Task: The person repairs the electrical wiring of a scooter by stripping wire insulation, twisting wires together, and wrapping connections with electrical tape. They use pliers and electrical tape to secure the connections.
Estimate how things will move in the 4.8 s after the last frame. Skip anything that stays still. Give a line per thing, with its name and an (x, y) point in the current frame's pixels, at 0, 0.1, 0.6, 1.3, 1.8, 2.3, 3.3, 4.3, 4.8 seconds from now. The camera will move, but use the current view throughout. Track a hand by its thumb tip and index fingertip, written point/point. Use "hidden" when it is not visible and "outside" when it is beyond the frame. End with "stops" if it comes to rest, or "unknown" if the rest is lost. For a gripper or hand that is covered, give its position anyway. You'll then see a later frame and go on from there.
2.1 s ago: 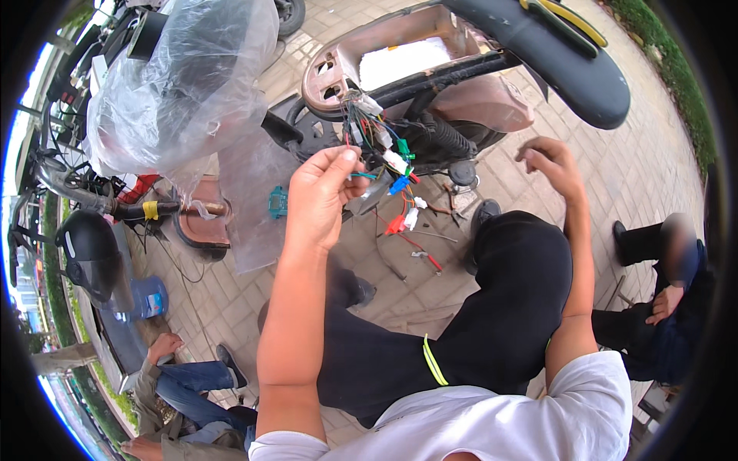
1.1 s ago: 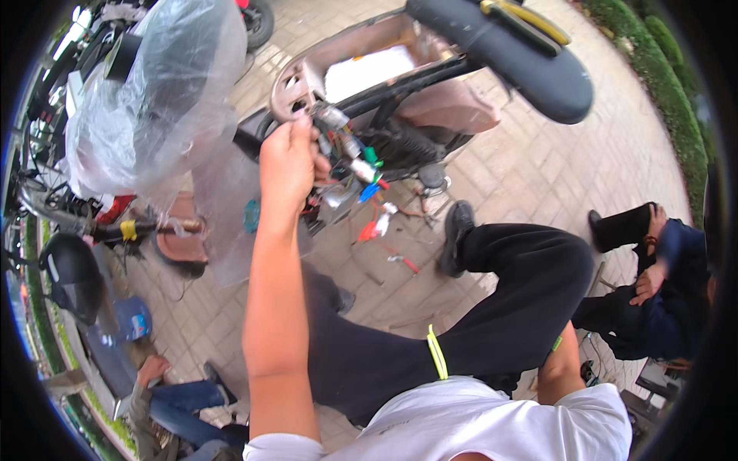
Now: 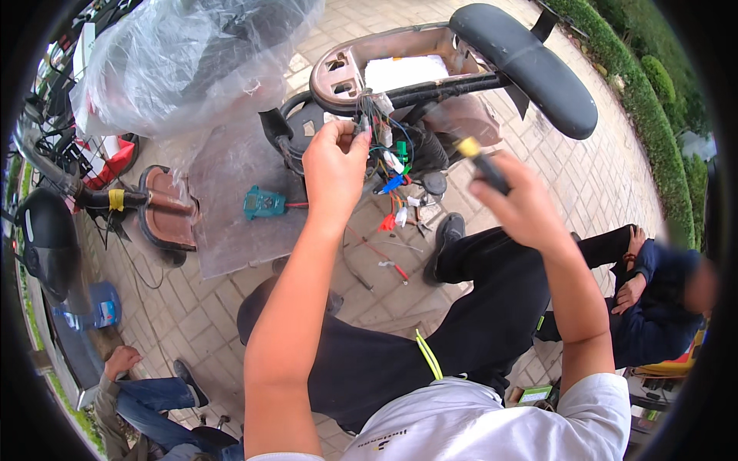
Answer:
yellow and black cutting pliers: (479, 160) (440, 159) (417, 148) (418, 156) (437, 124) (429, 114) (417, 116) (515, 87) (540, 33)
left hand: (363, 134)/(353, 129) (364, 134)/(356, 129) (372, 141)/(365, 125) (364, 146)/(357, 130) (350, 120)/(355, 97) (365, 103)/(363, 98) (382, 106)/(376, 98) (393, 112)/(361, 104) (349, 140)/(352, 146)
right hand: (480, 181)/(486, 176) (454, 184)/(459, 173) (435, 173)/(444, 166) (431, 180)/(443, 173) (439, 158)/(443, 144) (452, 144)/(445, 115) (439, 148)/(434, 125) (489, 109)/(478, 91) (543, 50)/(547, 42)

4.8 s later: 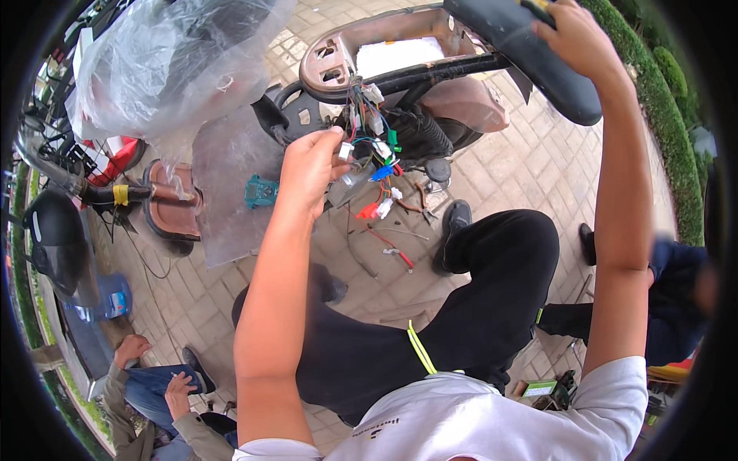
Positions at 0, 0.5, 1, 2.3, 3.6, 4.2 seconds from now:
yellow and black cutting pliers: (540, 10) (457, 121) (399, 97) (419, 86) (415, 148) (417, 154)
left hand: (340, 128)/(345, 134) (365, 160)/(353, 142) (369, 162)/(359, 146) (362, 119)/(376, 135) (372, 139)/(373, 143) (372, 142)/(370, 150)
right hand: (544, 29)/(550, 20) (425, 147)/(431, 124) (392, 127)/(395, 100) (390, 123)/(391, 124) (430, 177)/(419, 147) (430, 184)/(419, 159)

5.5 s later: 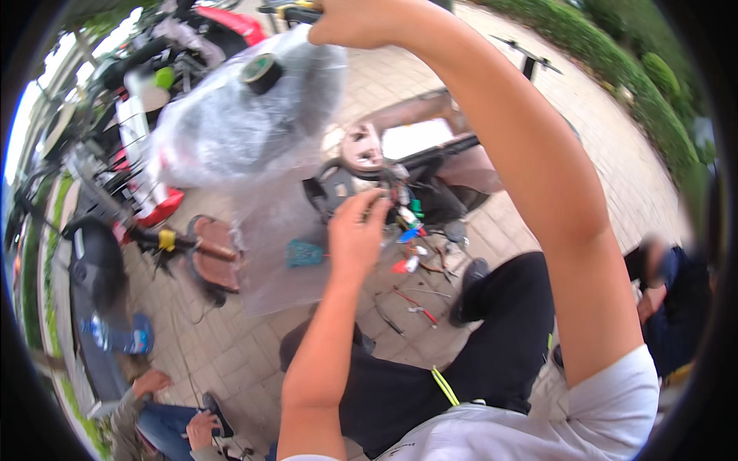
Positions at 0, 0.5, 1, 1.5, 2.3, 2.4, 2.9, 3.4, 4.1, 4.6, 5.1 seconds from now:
yellow and black cutting pliers: (297, 13) (505, 94) (503, 107) stops
left hand: (377, 203)/(378, 195) (382, 200)/(381, 195) (384, 205)/(384, 203) (373, 177)/(369, 165) (381, 176)/(379, 169) (381, 177)/(379, 170) (384, 180)/(382, 174) (385, 196)/(381, 179) stops
right hand: (331, 34)/(345, 29) (501, 102)/(507, 84) (397, 212)/(389, 197) (397, 174)/(389, 181) (395, 180)/(391, 179) (395, 180)/(392, 178) (393, 179)/(399, 176) (388, 175)/(389, 186) (386, 184)/(387, 179) (390, 194)/(390, 184) (389, 183)/(395, 180)

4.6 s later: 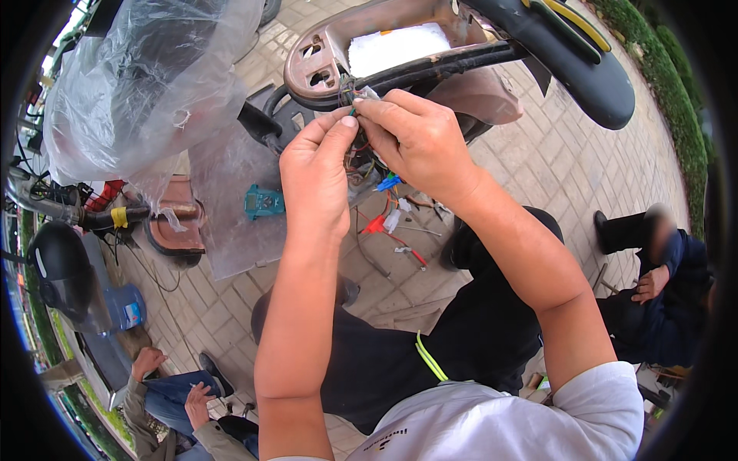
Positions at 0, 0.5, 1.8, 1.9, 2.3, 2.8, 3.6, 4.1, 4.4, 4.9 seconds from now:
bundle of coloured wires with connectors: (361, 138) (365, 134) (376, 132) (374, 135) (373, 140) (376, 139) (372, 140) (371, 146) (370, 132) (373, 133)
left hand: (350, 117)/(355, 106) (355, 119)/(355, 103) (355, 114)/(356, 100) (354, 114)/(356, 100) (356, 114)/(360, 103) (360, 115)/(360, 101) (356, 117)/(357, 102) (354, 116)/(362, 109) (347, 106)/(348, 110) (348, 98)/(348, 107)
right hand: (367, 124)/(365, 110) (365, 108)/(376, 103) (385, 101)/(386, 95) (383, 107)/(379, 98) (364, 104)/(374, 104) (379, 105)/(385, 97) (377, 105)/(369, 97) (362, 100)/(374, 104) (379, 99)/(387, 114) unknown

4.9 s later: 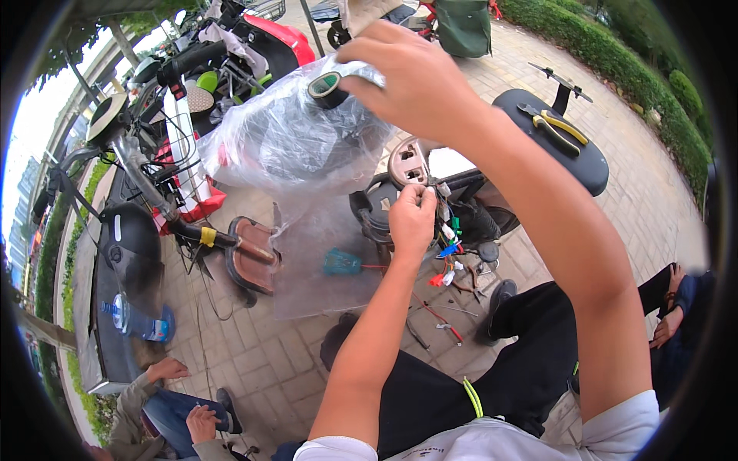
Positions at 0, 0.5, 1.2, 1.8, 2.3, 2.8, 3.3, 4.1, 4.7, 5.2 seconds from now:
roll of black electrical tape: (329, 90) (450, 167) (461, 221) (457, 221) (453, 228) (450, 225) (433, 208) (426, 205) stops
bundle of coloured wires with connectors: (443, 214) (441, 211) (443, 202) (443, 202) (443, 202) (443, 202) (427, 204) stops
left hand: (429, 189)/(426, 196) (429, 200)/(424, 199) (462, 231)/(445, 211) (441, 225)/(441, 216) (433, 228)/(435, 224) (426, 216)/(428, 217) (411, 194)/(409, 196) (402, 192)/(402, 191) (408, 198)/(406, 188) (410, 201)/(413, 194)
right hand: (352, 77)/(351, 62) (445, 168)/(447, 162) (452, 238)/(457, 205) (458, 240)/(461, 222) (458, 245)/(460, 226) (464, 231)/(453, 212) (440, 214)/(430, 205) (433, 210)/(427, 209) stops

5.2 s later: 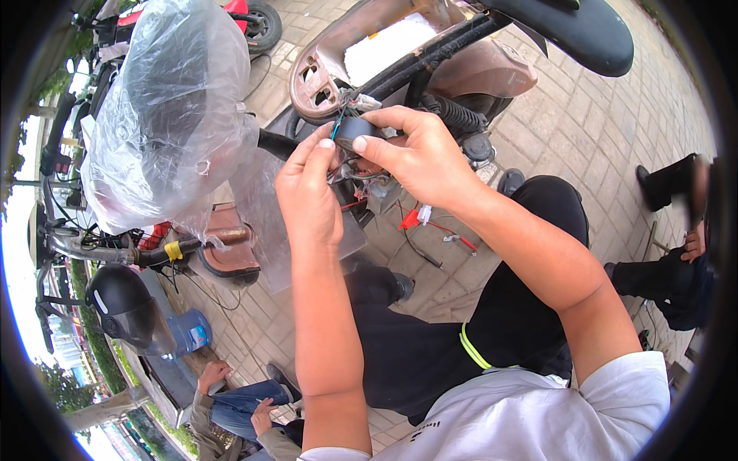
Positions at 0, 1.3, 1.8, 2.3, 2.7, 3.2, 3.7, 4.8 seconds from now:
roll of black electrical tape: (354, 134) (358, 129) (351, 121) (324, 121) (328, 120) (338, 124) (324, 120) (330, 125)
bundle of coloured wires with connectors: (343, 134) (351, 128) (362, 149) (364, 150) (352, 143) (353, 151) (360, 158) (352, 151)
left hand: (326, 139)/(331, 124) (333, 145)/(336, 120) (343, 146)/(339, 125) (340, 138)/(328, 134) (313, 124)/(314, 125) (323, 130)/(320, 127) (338, 159)/(331, 152) (318, 134)/(311, 119)
right hand: (358, 142)/(357, 132) (364, 139)/(355, 129) (340, 132)/(344, 109) (326, 117)/(314, 94) (344, 143)/(354, 134) (339, 141)/(361, 133) (323, 115)/(330, 106) (341, 140)/(344, 116)

